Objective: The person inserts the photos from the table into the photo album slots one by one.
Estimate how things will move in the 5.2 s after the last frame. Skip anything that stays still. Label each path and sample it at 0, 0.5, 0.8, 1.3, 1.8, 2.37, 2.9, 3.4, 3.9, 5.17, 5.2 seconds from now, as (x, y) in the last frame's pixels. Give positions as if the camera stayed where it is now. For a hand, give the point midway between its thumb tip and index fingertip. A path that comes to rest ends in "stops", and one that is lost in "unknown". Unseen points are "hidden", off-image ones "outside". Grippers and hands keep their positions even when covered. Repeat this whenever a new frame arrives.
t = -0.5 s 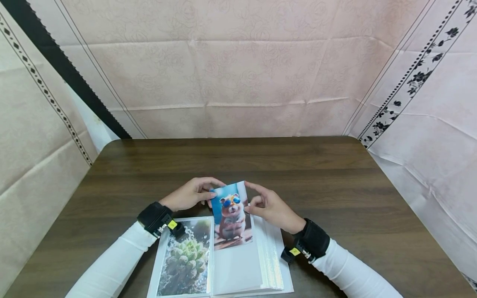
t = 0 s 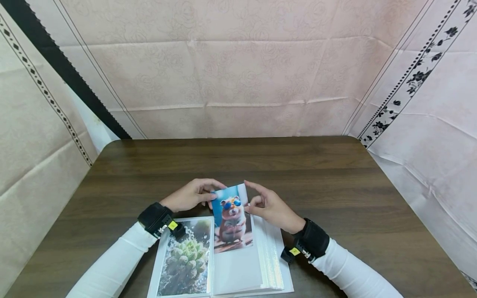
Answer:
photo of hamster in sunglasses: (232, 218) (232, 220) (232, 220) (232, 222) (232, 225) (232, 227) (232, 228) (233, 230) (233, 232) (234, 238) (234, 238)
left hand: (219, 192) (220, 194) (220, 194) (220, 196) (220, 197) (221, 199) (221, 200) (221, 201) (221, 202) (222, 207) (222, 207)

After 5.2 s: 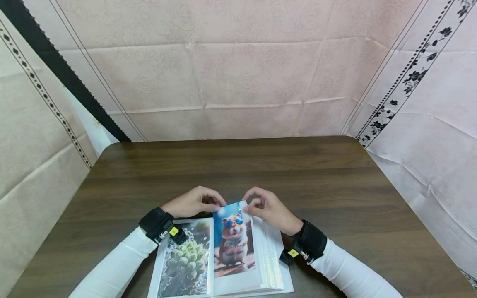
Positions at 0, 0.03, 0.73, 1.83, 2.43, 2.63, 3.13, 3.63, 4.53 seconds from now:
photo of hamster in sunglasses: (233, 238) (233, 238) (233, 242) (235, 247) (236, 250) (236, 250) (236, 249) (241, 240) (246, 229)
white photo album: (218, 255) (218, 255) (218, 255) (218, 255) (218, 255) (218, 255) (218, 255) (220, 247) (225, 234)
left hand: (221, 207) (221, 208) (222, 210) (222, 214) (224, 216) (224, 217) (219, 216) (210, 214) (197, 204)
right hand: (243, 205) (243, 205) (243, 206) (241, 208) (241, 208) (241, 208) (243, 207) (247, 202) (250, 190)

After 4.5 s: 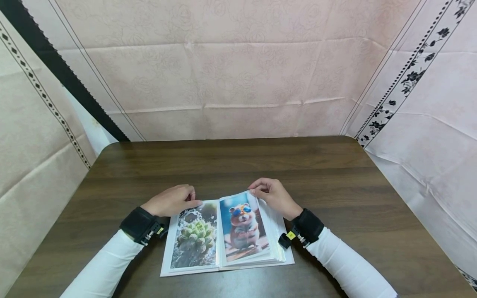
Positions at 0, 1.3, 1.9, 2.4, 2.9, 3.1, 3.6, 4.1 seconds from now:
white photo album: (224, 233) (230, 231) (236, 230) (242, 230) (245, 230) (245, 230) (247, 229) (250, 230)
left hand: (196, 203) (197, 185) (207, 184) (215, 185) (220, 189) (223, 191) (228, 202) (229, 206)
right hand: (249, 190) (251, 194) (248, 194) (240, 202) (239, 203) (240, 202) (249, 181) (252, 191)

